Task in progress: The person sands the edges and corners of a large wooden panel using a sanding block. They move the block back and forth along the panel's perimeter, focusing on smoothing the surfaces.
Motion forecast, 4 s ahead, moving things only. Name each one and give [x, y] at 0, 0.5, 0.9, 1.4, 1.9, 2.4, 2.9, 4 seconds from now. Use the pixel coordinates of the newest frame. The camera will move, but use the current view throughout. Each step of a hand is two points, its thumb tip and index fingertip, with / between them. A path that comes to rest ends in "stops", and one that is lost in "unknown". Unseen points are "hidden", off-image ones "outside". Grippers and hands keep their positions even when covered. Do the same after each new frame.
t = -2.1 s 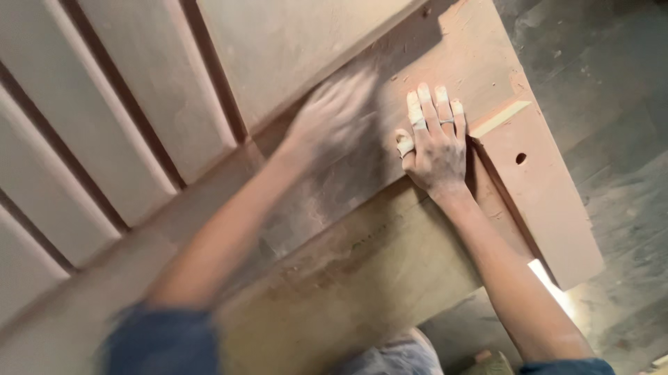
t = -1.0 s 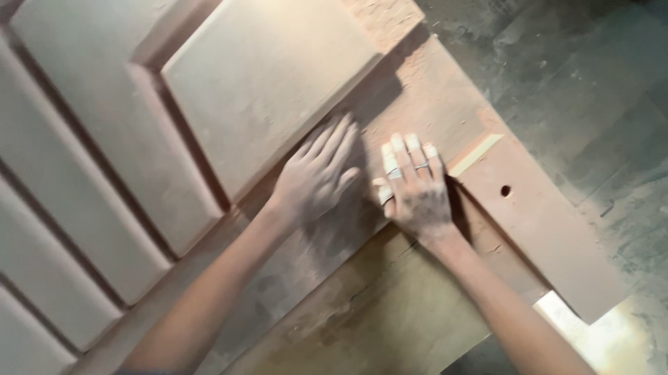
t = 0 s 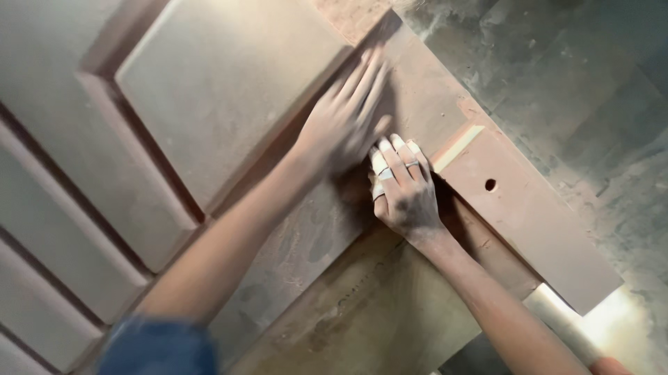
small brown sanding block: [350, 93] [367, 74] [376, 74] hidden hidden hidden hidden hidden
left hand: [383, 123]/[372, 71] [386, 116]/[376, 66] [384, 108]/[381, 57] [386, 120]/[382, 67] [386, 114]/[389, 66] [419, 67]/[414, 11] [416, 73]/[410, 17] [339, 167]/[322, 118]
right hand: [376, 175]/[374, 150] [377, 173]/[375, 149] [376, 168]/[374, 144] [375, 167]/[376, 141] [374, 164]/[377, 133] [375, 165]/[378, 135] [379, 164]/[380, 131] [382, 159]/[381, 130]

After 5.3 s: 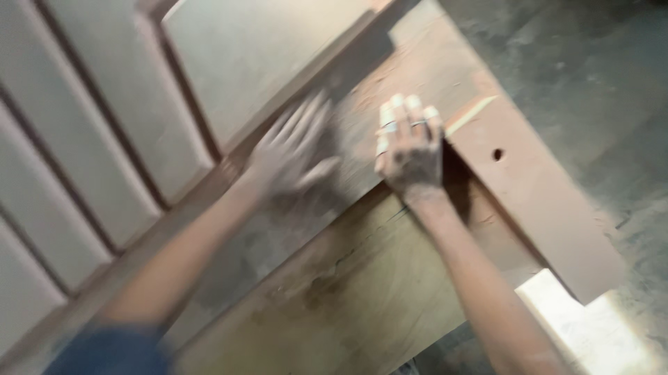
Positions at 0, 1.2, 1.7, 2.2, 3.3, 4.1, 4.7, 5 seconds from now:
left hand: [336, 162]/[324, 104] [287, 180]/[272, 138] [278, 184]/[261, 145] [297, 171]/[283, 136] [250, 276]/[235, 240] [403, 92]/[390, 34] [461, 55]/outside [344, 151]/[357, 105]
right hand: [382, 132]/[389, 106] [384, 131]/[391, 99] [383, 132]/[393, 101] [384, 132]/[394, 101] [394, 127]/[402, 101] [477, 175]/[512, 140] [480, 165]/[509, 129] [487, 165]/[517, 129]

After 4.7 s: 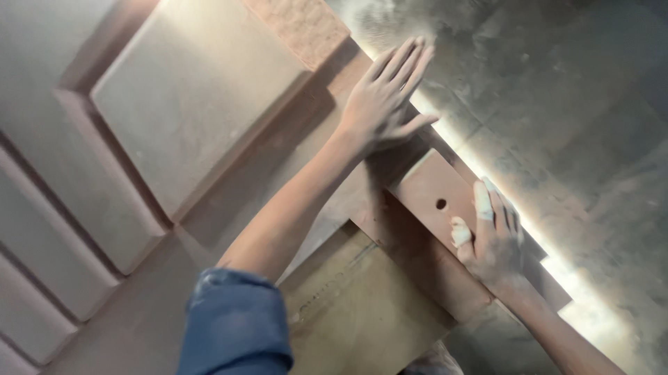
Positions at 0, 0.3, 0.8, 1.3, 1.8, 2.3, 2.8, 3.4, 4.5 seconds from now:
small brown sanding block: hidden [308, 200] [315, 217] [305, 236] [326, 219] [354, 205] [389, 168] [424, 121] [434, 124]
left hand: [422, 124]/[408, 61] [320, 243]/[325, 192] [336, 259]/[334, 196] [324, 287]/[317, 228] [341, 263]/[340, 205] [363, 251]/[362, 197] [394, 207]/[394, 163] [408, 164]/[415, 112] [419, 169]/[421, 119]
right hand: [458, 225]/[482, 188] [464, 228]/[488, 192] [460, 219]/[486, 185] [468, 214]/[490, 185] [463, 217]/[486, 189] stops

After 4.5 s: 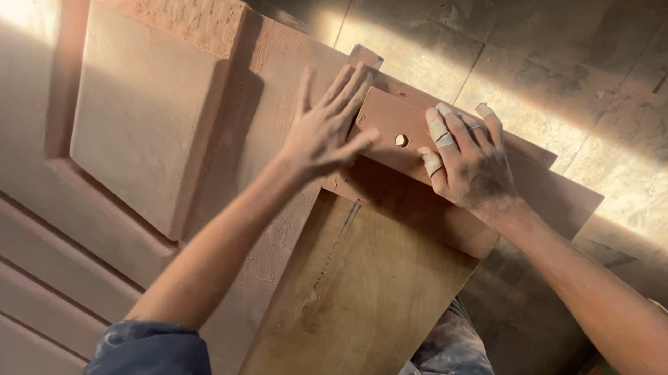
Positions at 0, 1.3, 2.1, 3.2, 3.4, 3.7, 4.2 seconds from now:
small brown sanding block: [364, 59] [326, 164] [328, 140] [278, 140] [407, 179] hidden hidden
left hand: [363, 116]/[352, 58] [329, 240]/[319, 191] [377, 181]/[334, 152] [336, 138]/[287, 143] [457, 168]/[398, 173] [349, 144]/[300, 152] [342, 137]/[298, 146]
right hand: [425, 149]/[433, 113] [427, 142]/[435, 103] [434, 126]/[439, 91] [413, 112]/[413, 62] [407, 111]/[401, 63] [418, 107]/[407, 67] [419, 109]/[406, 68]

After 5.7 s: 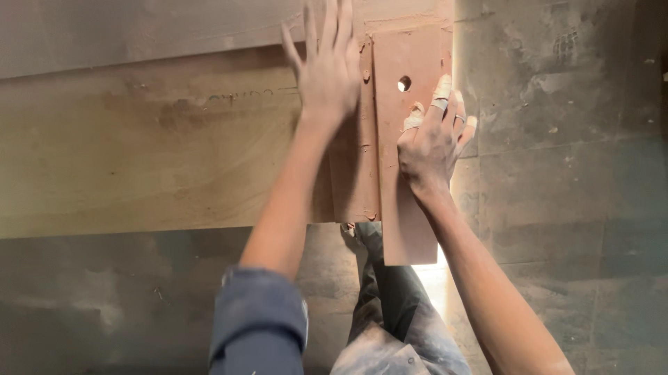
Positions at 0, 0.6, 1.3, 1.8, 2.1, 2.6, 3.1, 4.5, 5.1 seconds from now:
small brown sanding block: hidden hidden [363, 130] [363, 135] [360, 127] [355, 113] [350, 99] [395, 90] outside
left hand: [350, 49]/[340, 8] [364, 40]/outside [378, 173]/[371, 137] [377, 174]/[371, 136] [361, 49]/[357, 22] [363, 64]/[360, 36] [368, 139]/[362, 101] [316, 95]/[290, 61] [318, 70]/[290, 37]
right hand: [416, 111]/[451, 78] [420, 107]/[455, 74] [420, 105]/[457, 70] [421, 104]/[457, 69] [421, 114]/[452, 77] [418, 113]/[451, 80] [420, 110]/[453, 74] [361, 131]/[386, 94] [341, 56]/[366, 14]

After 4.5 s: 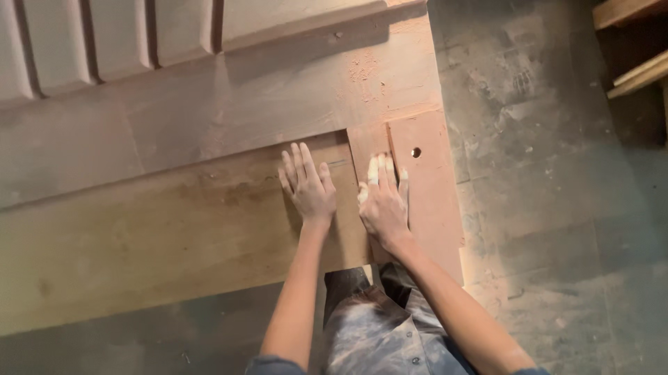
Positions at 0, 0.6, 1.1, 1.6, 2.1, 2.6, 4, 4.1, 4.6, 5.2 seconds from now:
small brown sanding block: [381, 156] [357, 93] [362, 134] [364, 93] [376, 150] [387, 203] [371, 189] [368, 172] [367, 202] [367, 167]
left hand: [323, 168]/[300, 148] [322, 151]/[298, 132] [323, 147]/[297, 128] [318, 149]/[292, 130] [322, 148]/[294, 127] [321, 148]/[291, 127] [322, 143]/[290, 122] [323, 144]/[291, 123] [324, 142]/[293, 121] [327, 141]/[296, 119]
right hand: [362, 189]/[375, 160] [338, 142]/[351, 112] [340, 146]/[355, 117] [341, 144]/[360, 109] [349, 202]/[371, 170] [349, 236]/[375, 203] [348, 218]/[362, 190] [349, 213]/[361, 186] [341, 222]/[356, 193] [348, 203]/[364, 176]

